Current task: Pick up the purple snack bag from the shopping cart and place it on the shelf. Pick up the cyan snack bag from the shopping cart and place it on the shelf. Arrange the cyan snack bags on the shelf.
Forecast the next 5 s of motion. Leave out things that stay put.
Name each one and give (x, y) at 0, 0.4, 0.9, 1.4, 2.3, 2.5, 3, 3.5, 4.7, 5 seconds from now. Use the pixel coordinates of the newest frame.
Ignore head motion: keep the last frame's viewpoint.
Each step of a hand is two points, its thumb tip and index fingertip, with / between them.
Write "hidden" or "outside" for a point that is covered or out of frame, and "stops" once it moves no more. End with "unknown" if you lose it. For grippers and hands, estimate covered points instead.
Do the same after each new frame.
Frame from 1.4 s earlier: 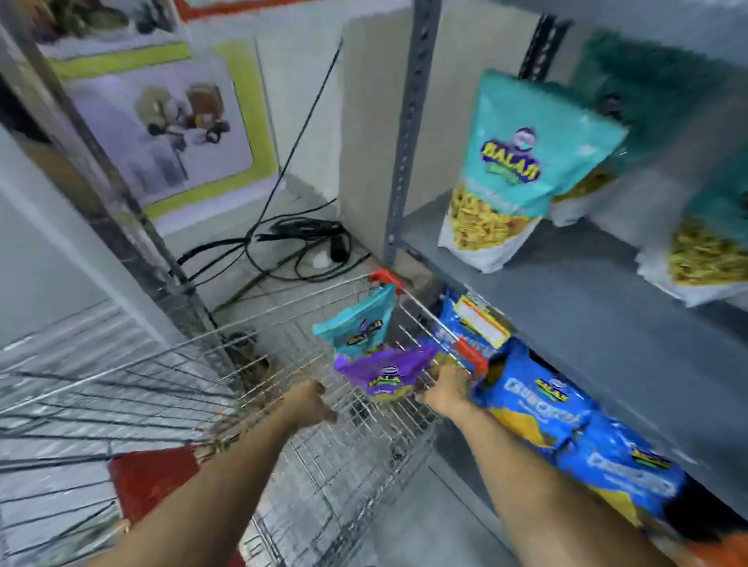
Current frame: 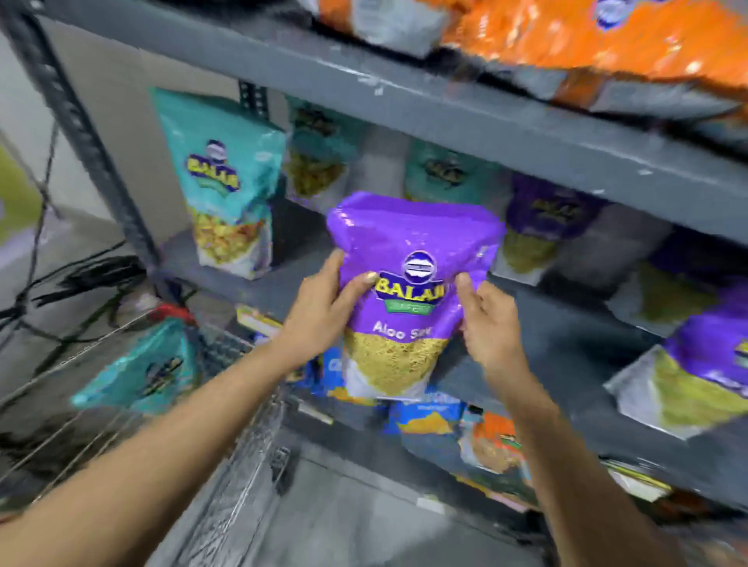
purple Balaji Aloo Sev bag: (406, 298) (569, 287) (557, 295) stops
cyan Balaji snack bag: (150, 374) (150, 374) (150, 374) (150, 374) (123, 364) (180, 311) (363, 213) (390, 218) (390, 228) (387, 231)
left hand: (369, 276)/(366, 263) (556, 256)/(535, 255) (422, 299)/(418, 298) (140, 439)/(118, 445) (71, 298)/(89, 322) (145, 253)/(157, 276) (339, 175)/(345, 182) (260, 265)/(216, 238) (269, 264)/(203, 222) (255, 262)/(222, 249)
right hand: (457, 279)/(461, 317) (633, 274)/(623, 308) (527, 296)/(531, 291) (185, 378)/(198, 369) (167, 292)/(188, 310) (232, 255)/(259, 278) (409, 192)/(416, 215) (365, 292)/(394, 261) (358, 301)/(390, 267) (380, 314)/(415, 271)

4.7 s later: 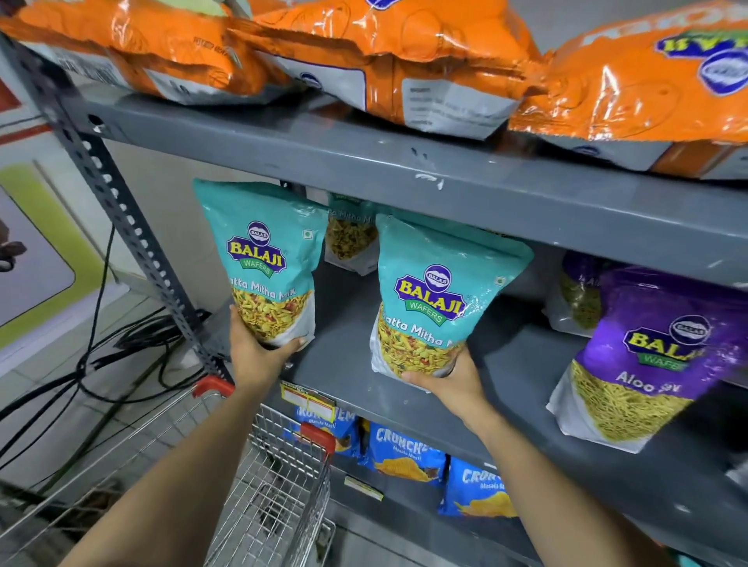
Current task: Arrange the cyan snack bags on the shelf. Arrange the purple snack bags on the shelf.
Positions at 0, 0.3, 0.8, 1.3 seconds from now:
left hand: (304, 340)/(237, 302) (290, 342)/(257, 330) (578, 440)/(523, 363) (618, 442)/(585, 384)
right hand: (402, 380)/(433, 337) (428, 393)/(461, 339) outside outside

